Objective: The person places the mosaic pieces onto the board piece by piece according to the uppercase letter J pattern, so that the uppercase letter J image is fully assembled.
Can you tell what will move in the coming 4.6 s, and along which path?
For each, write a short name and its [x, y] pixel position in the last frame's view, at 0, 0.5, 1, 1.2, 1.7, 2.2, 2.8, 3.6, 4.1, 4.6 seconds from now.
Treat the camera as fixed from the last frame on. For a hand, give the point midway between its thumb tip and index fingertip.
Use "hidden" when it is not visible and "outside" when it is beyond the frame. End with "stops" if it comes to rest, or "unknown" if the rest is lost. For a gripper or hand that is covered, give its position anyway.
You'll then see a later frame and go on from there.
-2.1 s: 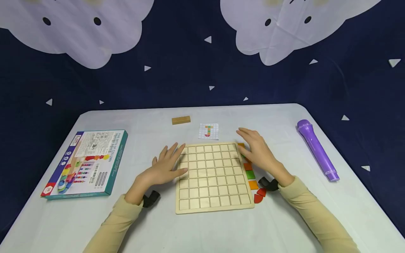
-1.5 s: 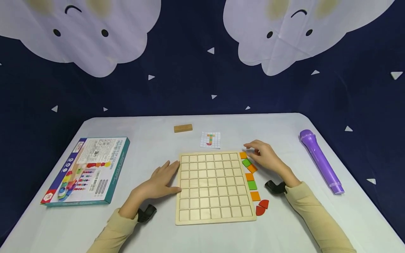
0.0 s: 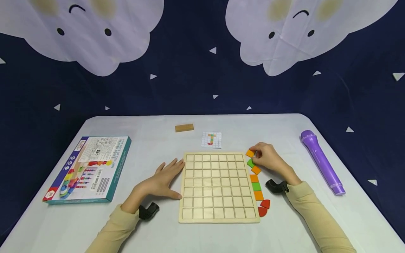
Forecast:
orange square tile: [250, 153] [253, 152] [247, 153] [242, 155] [227, 159] [215, 163] [209, 164] stops
right hand: [253, 154] [255, 154] [249, 155] [243, 156] [228, 161] [216, 163] [210, 165] [211, 161] [229, 153] [243, 155]

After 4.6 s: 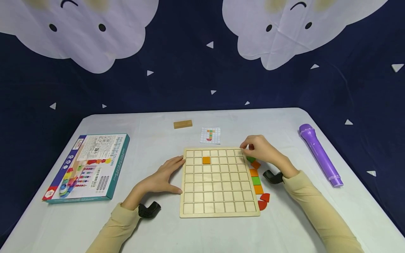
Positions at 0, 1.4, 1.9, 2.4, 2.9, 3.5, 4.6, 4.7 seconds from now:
green square tile: [251, 159] [250, 157] [252, 155] [243, 154] [233, 155] [222, 158] [215, 160] [215, 160]
right hand: [242, 150] [253, 159] [254, 157] [245, 155] [234, 157] [223, 160] [215, 162] [214, 161]

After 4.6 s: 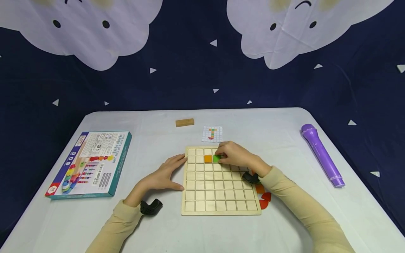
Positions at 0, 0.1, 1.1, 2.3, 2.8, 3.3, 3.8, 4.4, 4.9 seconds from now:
orange square tile: [258, 165] [258, 165] [258, 165] [258, 165] [258, 164] [259, 163] [256, 159] [245, 156] [235, 157]
right hand: [217, 160] [216, 160] [235, 154] [259, 159] [261, 164] [262, 164] [259, 160] [247, 158] [237, 159]

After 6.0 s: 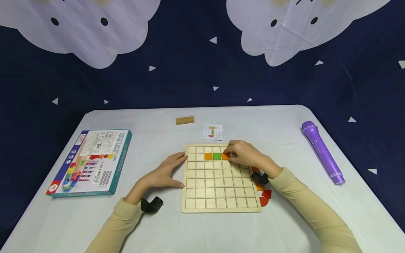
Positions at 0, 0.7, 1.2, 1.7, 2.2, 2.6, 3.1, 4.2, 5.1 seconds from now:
orange square tile: [256, 169] [256, 169] [256, 169] [256, 169] [256, 169] [256, 168] [256, 167] [247, 161] [228, 162]
right hand: [226, 157] [227, 156] [240, 160] [248, 163] [253, 168] [255, 169] [257, 168] [248, 161] [228, 163]

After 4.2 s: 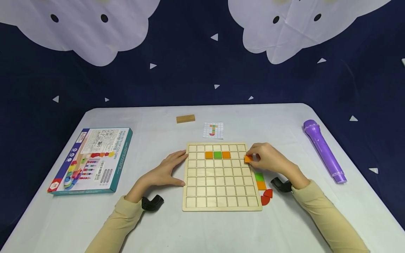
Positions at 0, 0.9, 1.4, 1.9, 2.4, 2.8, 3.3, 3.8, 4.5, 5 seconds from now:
orange square tile: [248, 160] [229, 161] [223, 162] [220, 163] stops
right hand: [248, 160] [228, 162] [223, 163] [220, 164] [218, 164] [217, 164] [228, 163] [244, 167] [256, 174] [260, 177]

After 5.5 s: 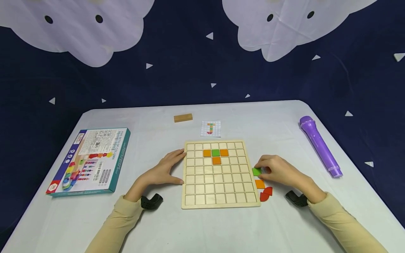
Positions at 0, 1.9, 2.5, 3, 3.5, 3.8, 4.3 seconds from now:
green square tile: [256, 171] [225, 168] [219, 169] stops
right hand: [258, 173] [227, 170] [221, 171] [218, 171] [217, 171] [221, 171] [237, 171]

